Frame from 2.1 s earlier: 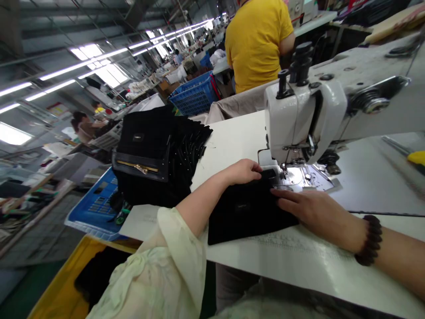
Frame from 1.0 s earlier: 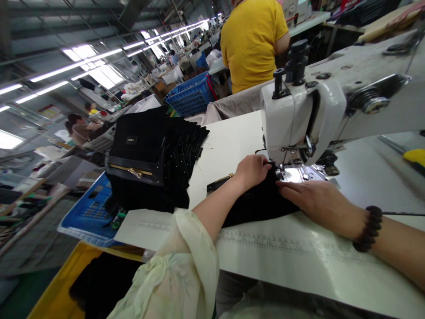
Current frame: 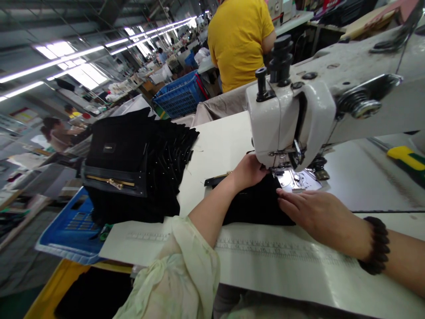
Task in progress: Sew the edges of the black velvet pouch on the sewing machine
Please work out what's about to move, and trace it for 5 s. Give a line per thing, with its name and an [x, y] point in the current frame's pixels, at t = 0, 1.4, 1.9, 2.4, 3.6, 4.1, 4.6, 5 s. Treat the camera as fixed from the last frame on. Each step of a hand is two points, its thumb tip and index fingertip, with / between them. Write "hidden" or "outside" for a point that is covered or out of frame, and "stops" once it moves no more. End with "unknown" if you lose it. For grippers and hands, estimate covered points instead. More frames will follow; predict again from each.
left hand: [268, 168]/[272, 165] [269, 169]/[273, 166] [270, 169]/[272, 166] [271, 169]/[274, 163] [276, 194]/[275, 191] stops
right hand: [291, 203]/[281, 206] [290, 202]/[280, 205] [285, 204]/[279, 205] [287, 203]/[278, 204] [288, 202]/[279, 202] [288, 201]/[279, 202] [298, 181]/[299, 183] [301, 172]/[306, 177]

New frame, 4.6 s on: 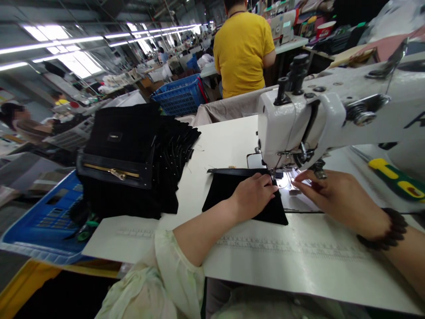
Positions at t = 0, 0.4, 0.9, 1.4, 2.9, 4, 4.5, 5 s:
left hand: [274, 196]/[275, 190] [274, 195]/[275, 191] [274, 194]/[274, 192] [275, 194]/[274, 191] [262, 205]/[261, 205] [279, 190]/[280, 192] [272, 180]/[274, 180] [263, 189]/[265, 193]
right hand: [296, 182]/[297, 185] [298, 174]/[302, 180] [282, 175]/[289, 180] [292, 184]/[290, 186] [304, 212]/[303, 200] [284, 195]/[292, 192] unknown

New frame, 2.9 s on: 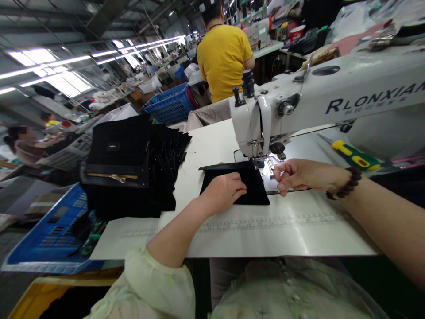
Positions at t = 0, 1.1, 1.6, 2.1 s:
left hand: [246, 191]/[247, 192] [260, 177]/[262, 179] [254, 169]/[256, 170] [246, 177]/[248, 180]
right hand: [276, 189]/[278, 182] [262, 179]/[271, 177] unknown

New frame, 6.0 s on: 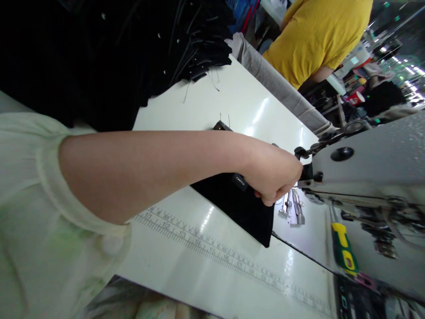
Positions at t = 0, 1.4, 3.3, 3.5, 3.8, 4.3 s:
left hand: [265, 197]/[267, 209] [273, 178]/[273, 185] [279, 178]/[276, 181] [279, 179]/[276, 181] [279, 180]/[278, 181] [282, 184]/[281, 188]

